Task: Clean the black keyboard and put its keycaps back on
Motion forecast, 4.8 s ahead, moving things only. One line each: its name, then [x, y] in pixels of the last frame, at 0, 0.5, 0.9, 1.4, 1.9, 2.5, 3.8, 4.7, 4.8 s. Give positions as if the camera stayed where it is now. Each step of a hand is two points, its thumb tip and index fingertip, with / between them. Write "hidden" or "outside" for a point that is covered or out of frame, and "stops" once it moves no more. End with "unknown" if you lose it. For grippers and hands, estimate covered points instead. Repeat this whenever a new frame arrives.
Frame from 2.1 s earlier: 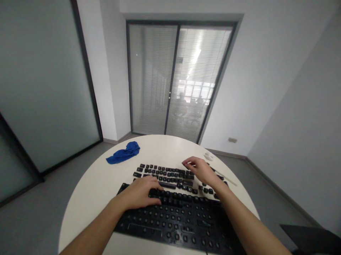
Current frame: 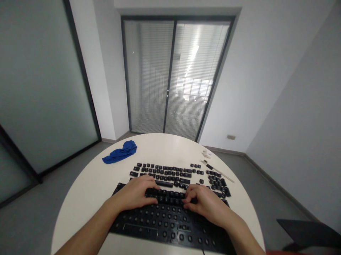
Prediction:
small black keycap: [192, 165] [192, 165] [192, 165] [192, 165] [192, 165] [192, 165] [194, 171] [196, 204] [196, 204]
right hand: [188, 206]/[186, 208] [188, 205]/[186, 208] [188, 205]/[186, 208] [188, 205]/[185, 208] [189, 205]/[186, 208] [192, 177]/[190, 179] [193, 174]/[192, 171] [201, 209]/[195, 205] [200, 208]/[195, 205]

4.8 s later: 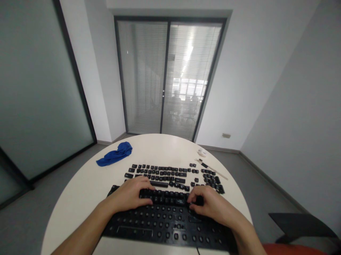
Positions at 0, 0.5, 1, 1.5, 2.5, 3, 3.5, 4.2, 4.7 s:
small black keycap: [191, 164] [191, 164] [191, 164] [191, 164] [191, 164] [191, 164] [191, 165] [184, 169] [190, 200]
right hand: [193, 206]/[189, 204] [194, 205]/[189, 202] [193, 205]/[187, 204] [193, 206]/[186, 206] [192, 206]/[189, 202] [191, 174]/[189, 176] [192, 165]/[190, 163] [185, 169]/[181, 169] [197, 205]/[187, 203]

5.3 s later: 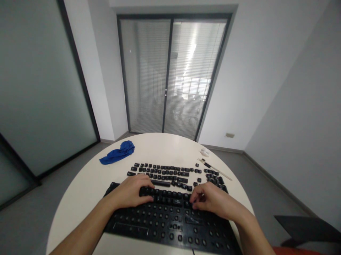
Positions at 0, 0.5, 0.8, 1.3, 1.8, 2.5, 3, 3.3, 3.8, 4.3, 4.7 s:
small black keycap: [197, 165] [197, 165] [197, 165] [197, 165] [197, 165] [197, 165] [196, 164] [196, 163] [194, 161] [198, 202] [198, 205]
right hand: [195, 207]/[191, 205] [194, 208]/[190, 201] [195, 209]/[190, 200] [196, 210]/[191, 201] [196, 209]/[192, 203] [196, 163]/[195, 165] [198, 166]/[196, 163] [194, 163]/[195, 161] [196, 162]/[193, 160] [202, 203]/[196, 200] [202, 207]/[197, 206]

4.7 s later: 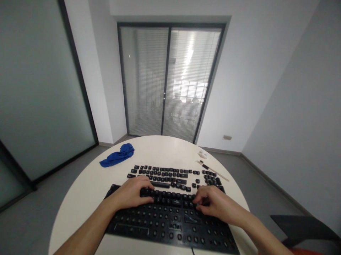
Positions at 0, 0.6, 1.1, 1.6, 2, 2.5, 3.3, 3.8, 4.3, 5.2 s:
small black keycap: [204, 172] [204, 172] [204, 172] [204, 172] [204, 172] [204, 172] [204, 172] [204, 172] [204, 180] [204, 200]
right hand: [200, 206]/[195, 206] [200, 207]/[196, 207] [200, 207]/[196, 205] [197, 207]/[196, 208] [197, 208]/[196, 207] [198, 209]/[195, 207] [196, 205]/[194, 205] [207, 168]/[206, 169] unknown

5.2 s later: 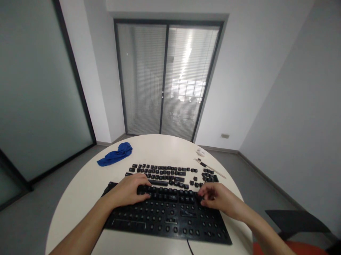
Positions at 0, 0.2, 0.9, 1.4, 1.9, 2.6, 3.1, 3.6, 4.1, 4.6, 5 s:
black keyboard: [160, 213] [160, 213] [160, 213] [160, 213] [154, 212] [149, 210] stops
small black keycap: [201, 197] [201, 200] [200, 200] [199, 200] [192, 201] [190, 196] [188, 199] [188, 198] stops
right hand: [202, 204]/[200, 199] [204, 205]/[199, 200] [202, 203]/[197, 202] [203, 203]/[198, 204] [197, 205]/[192, 205] [193, 200]/[190, 198] [190, 202]/[189, 204] [190, 203]/[189, 208] [189, 203]/[189, 208] [200, 172]/[199, 174] [208, 169]/[208, 169]

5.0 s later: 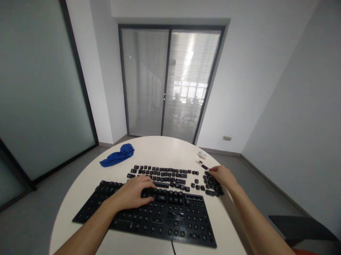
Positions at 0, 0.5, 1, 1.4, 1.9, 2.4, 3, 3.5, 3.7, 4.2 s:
small black keycap: [207, 173] [206, 172] [196, 173] [191, 198] [190, 200] stops
right hand: [209, 172]/[210, 172] [207, 172]/[206, 172] [196, 172]/[195, 173] [191, 201]/[190, 202] [193, 202]/[189, 204] [194, 201]/[189, 204] [192, 200]/[188, 202] [191, 204]/[190, 202] [191, 204]/[190, 202] [191, 190]/[190, 189]

